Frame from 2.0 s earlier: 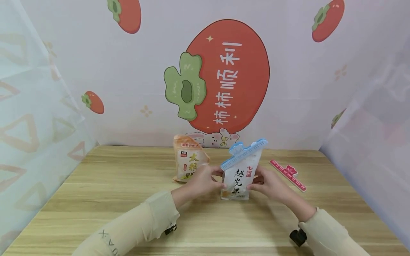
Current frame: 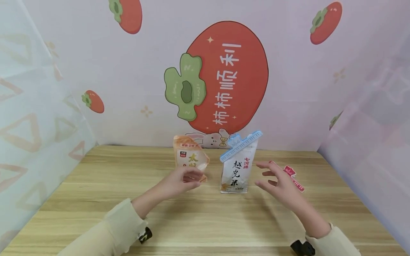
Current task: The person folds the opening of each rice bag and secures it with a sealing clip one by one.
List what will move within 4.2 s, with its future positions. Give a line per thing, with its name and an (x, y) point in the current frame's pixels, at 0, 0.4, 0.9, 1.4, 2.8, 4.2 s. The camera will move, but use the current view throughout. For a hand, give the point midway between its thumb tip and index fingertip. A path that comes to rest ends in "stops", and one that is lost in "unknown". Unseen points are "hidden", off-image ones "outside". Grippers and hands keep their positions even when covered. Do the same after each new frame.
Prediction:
orange rice bag: (190, 156) (190, 156) (190, 156) (190, 156) (187, 164) (188, 185)
left hand: (202, 180) (178, 172) (167, 167) (171, 164) (180, 170) (181, 194)
right hand: (257, 174) (244, 180) (219, 183) (207, 182) (197, 180) (204, 199)

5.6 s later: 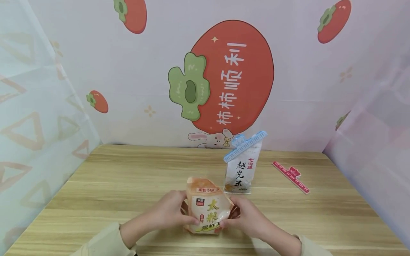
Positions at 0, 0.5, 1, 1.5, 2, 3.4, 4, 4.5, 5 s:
orange rice bag: (208, 207) (213, 213) stops
left hand: (200, 216) (206, 221) (206, 195) (216, 190) (215, 190) (216, 194) (218, 196) stops
right hand: (221, 219) (225, 226) (227, 192) (220, 194) (219, 194) (218, 195) stops

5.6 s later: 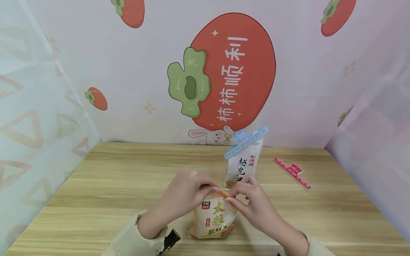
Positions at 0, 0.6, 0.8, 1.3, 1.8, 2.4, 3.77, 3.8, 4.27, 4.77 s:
right hand: (226, 202) (233, 207) (234, 209) (237, 211) (239, 213) (243, 210) (295, 166) (295, 165) (294, 163) (296, 167)

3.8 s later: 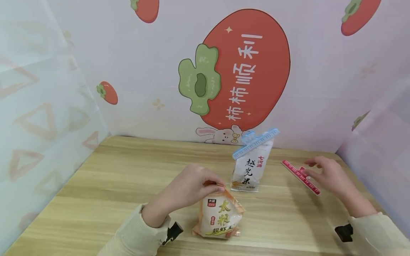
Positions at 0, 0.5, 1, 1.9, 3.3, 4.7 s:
red sealing clip: (302, 176) (302, 176) (302, 176) (302, 176) (311, 183) (276, 205)
right hand: (305, 169) (303, 167) (305, 170) (304, 173) (309, 180) (279, 205)

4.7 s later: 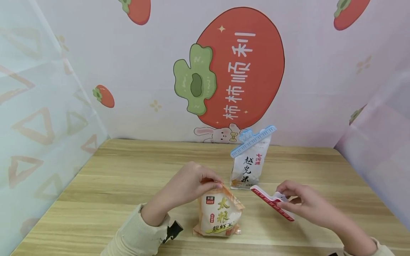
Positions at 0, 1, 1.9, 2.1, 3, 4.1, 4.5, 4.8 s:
red sealing clip: (274, 202) (255, 211) (249, 210) (247, 210) (244, 206) (240, 203) stops
right hand: (278, 202) (258, 211) (254, 211) (252, 211) (246, 209) (243, 203) stops

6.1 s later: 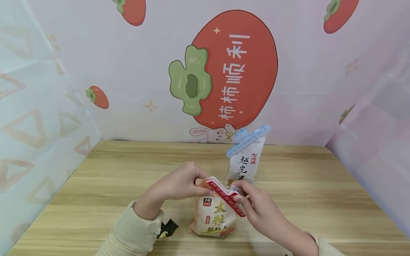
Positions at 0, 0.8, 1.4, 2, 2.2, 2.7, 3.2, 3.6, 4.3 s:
orange rice bag: (213, 209) (214, 211) (215, 207) (214, 205) (214, 205) (215, 205) (214, 203) (209, 201) (203, 194)
red sealing clip: (227, 196) (223, 193) (223, 190) (224, 189) (224, 189) (224, 190) (223, 188) (218, 185) (211, 180)
left hand: (212, 197) (215, 195) (216, 193) (200, 198) (199, 207) (204, 213) (203, 211) (200, 207) (193, 201)
right hand: (231, 195) (228, 198) (236, 211) (230, 209) (229, 209) (228, 213) (227, 213) (222, 210) (216, 202)

